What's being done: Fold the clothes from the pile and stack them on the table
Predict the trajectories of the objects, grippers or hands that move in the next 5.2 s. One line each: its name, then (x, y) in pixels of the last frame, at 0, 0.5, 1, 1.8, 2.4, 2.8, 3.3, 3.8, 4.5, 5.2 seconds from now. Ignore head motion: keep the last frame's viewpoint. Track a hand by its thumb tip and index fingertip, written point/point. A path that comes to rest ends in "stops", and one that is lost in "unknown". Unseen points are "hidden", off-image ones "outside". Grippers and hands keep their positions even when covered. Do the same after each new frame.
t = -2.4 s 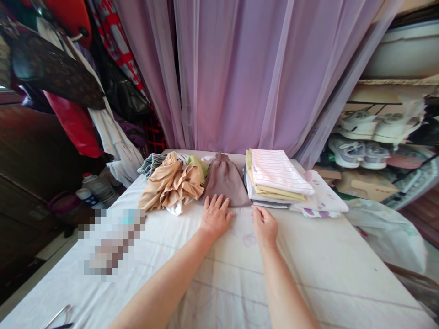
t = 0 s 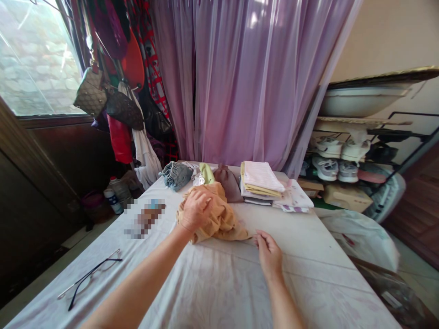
tan pleated skirt: (211, 215) (211, 217) (218, 226) (219, 228) (215, 192) (221, 199) (219, 223) (221, 219) (230, 235) (224, 244)
left hand: (212, 199)/(213, 199) (198, 206)/(191, 199) (258, 258)/(266, 251) (246, 259)/(243, 254) (197, 164)/(191, 163) (202, 166)/(192, 166) (204, 177)/(198, 176) (199, 180)/(199, 171) (209, 170)/(206, 166) (186, 212)/(183, 210)
right hand: (258, 235)/(255, 233) (256, 235)/(254, 232) (277, 235)/(271, 234) (241, 201)/(234, 200) (253, 160)/(245, 156) (257, 166)/(251, 163) (246, 200)/(249, 198) (252, 187)/(251, 180) (266, 179)/(262, 166) (268, 232)/(271, 231)

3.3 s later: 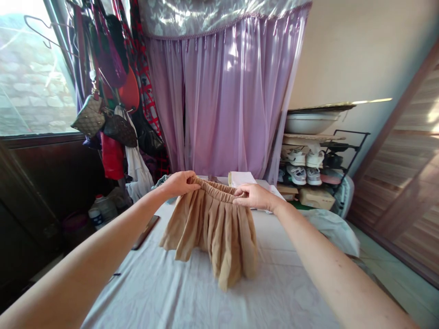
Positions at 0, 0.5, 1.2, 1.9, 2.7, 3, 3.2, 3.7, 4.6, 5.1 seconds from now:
tan pleated skirt: (213, 226) (214, 223) (223, 233) (218, 248) (218, 249) (218, 249) (216, 248) (213, 249) stops
left hand: (199, 186)/(193, 186) (195, 189)/(194, 181) (203, 180)/(200, 177) (181, 222)/(177, 221) (202, 239)/(200, 225) (199, 238)/(199, 225) (186, 226)/(187, 222) (170, 225)/(171, 225) (174, 229)/(173, 233) (181, 229)/(177, 235)
right hand: (234, 202)/(236, 201) (238, 191)/(237, 186) (247, 184)/(244, 174) (255, 232)/(258, 232) (235, 240)/(235, 229) (235, 244)/(237, 233) (233, 234)/(232, 223) (220, 243)/(223, 232) (200, 227)/(202, 219) (209, 216)/(206, 215)

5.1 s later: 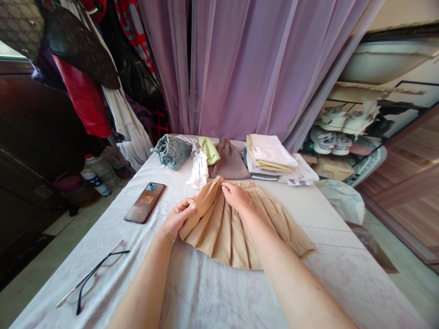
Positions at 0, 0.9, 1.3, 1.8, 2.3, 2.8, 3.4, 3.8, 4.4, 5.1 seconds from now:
tan pleated skirt: (232, 223) (242, 225) (246, 224) stops
left hand: (197, 207)/(190, 211) (218, 212)/(221, 203) (239, 237)/(238, 215) (244, 247)/(244, 222) (245, 251)/(246, 226) (243, 248)/(247, 241) (238, 235)/(242, 234) (252, 236)/(242, 224) (239, 234)/(236, 229) (247, 202)/(241, 197)
right hand: (224, 187)/(219, 185) (217, 181)/(219, 181) (222, 193)/(228, 181) (226, 185)/(233, 176) (235, 183)/(235, 178) (228, 192)/(227, 181) (277, 200)/(275, 198) (279, 215)/(284, 224) (282, 221)/(281, 225) (282, 225)/(281, 228)

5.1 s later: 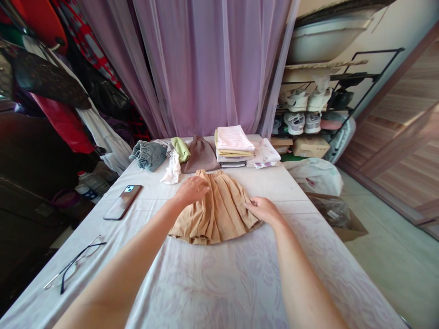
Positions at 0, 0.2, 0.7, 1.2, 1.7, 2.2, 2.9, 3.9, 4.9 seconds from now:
tan pleated skirt: (214, 208) (219, 209) (210, 208) (202, 207) (201, 208) (199, 207) (203, 210) (199, 205) (203, 206)
left hand: (208, 188)/(206, 186) (217, 197)/(215, 183) (214, 197)/(217, 185) (197, 186)/(200, 178) (196, 193)/(198, 179) (194, 187)/(197, 174) (211, 196)/(214, 185) (180, 242)/(191, 209) (180, 221)/(186, 217)
right hand: (244, 205)/(246, 208) (243, 206)/(244, 209) (214, 208)/(211, 201) (192, 210)/(193, 203) (189, 211)/(186, 211) (194, 227)/(194, 211) (231, 238)/(212, 219) (218, 209)/(214, 211) (227, 228)/(215, 222)

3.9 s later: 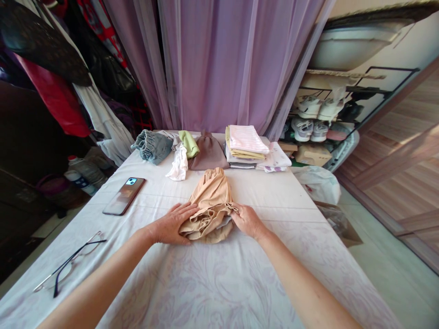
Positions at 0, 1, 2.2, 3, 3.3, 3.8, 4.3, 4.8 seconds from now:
tan pleated skirt: (209, 206) (214, 207) (215, 193) (215, 194) (217, 195) (217, 232) (209, 207) (210, 207)
left hand: (188, 244)/(200, 209) (190, 221)/(196, 218) (201, 180)/(201, 179) (201, 183)/(191, 177) (195, 179)/(200, 182) (207, 192)/(201, 189) (203, 175)/(199, 162) (209, 206)/(212, 191)
right hand: (230, 211)/(224, 212) (239, 232)/(226, 225) (237, 189)/(236, 187) (235, 187)/(241, 182) (242, 187)/(235, 187) unknown

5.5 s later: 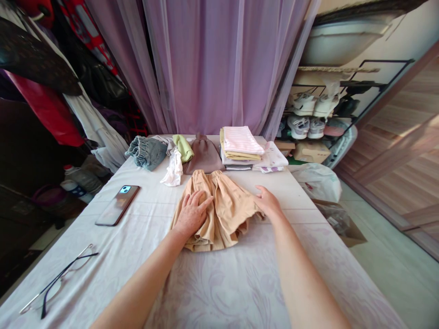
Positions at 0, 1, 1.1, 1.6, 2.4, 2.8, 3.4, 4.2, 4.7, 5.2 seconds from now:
tan pleated skirt: (215, 210) (210, 210) (209, 210) (199, 210) (199, 208) (202, 210) (201, 210) (201, 211) (195, 208) (201, 167)
left hand: (202, 210)/(213, 198) (186, 193)/(178, 201) (179, 195)/(174, 197) (153, 197)/(151, 197) (195, 215)/(198, 205) (195, 218)/(199, 207) (184, 205)/(186, 196) (182, 172)/(179, 176) (174, 162)/(177, 163) (170, 130)/(162, 131)
right hand: (252, 198)/(253, 187) (249, 203)/(244, 200) (249, 203)/(244, 201) (255, 202)/(253, 202) (249, 211)/(252, 213) (268, 204)/(267, 205) (238, 188)/(236, 185) (217, 176)/(216, 169) (224, 157)/(230, 150) (250, 137)/(245, 127)

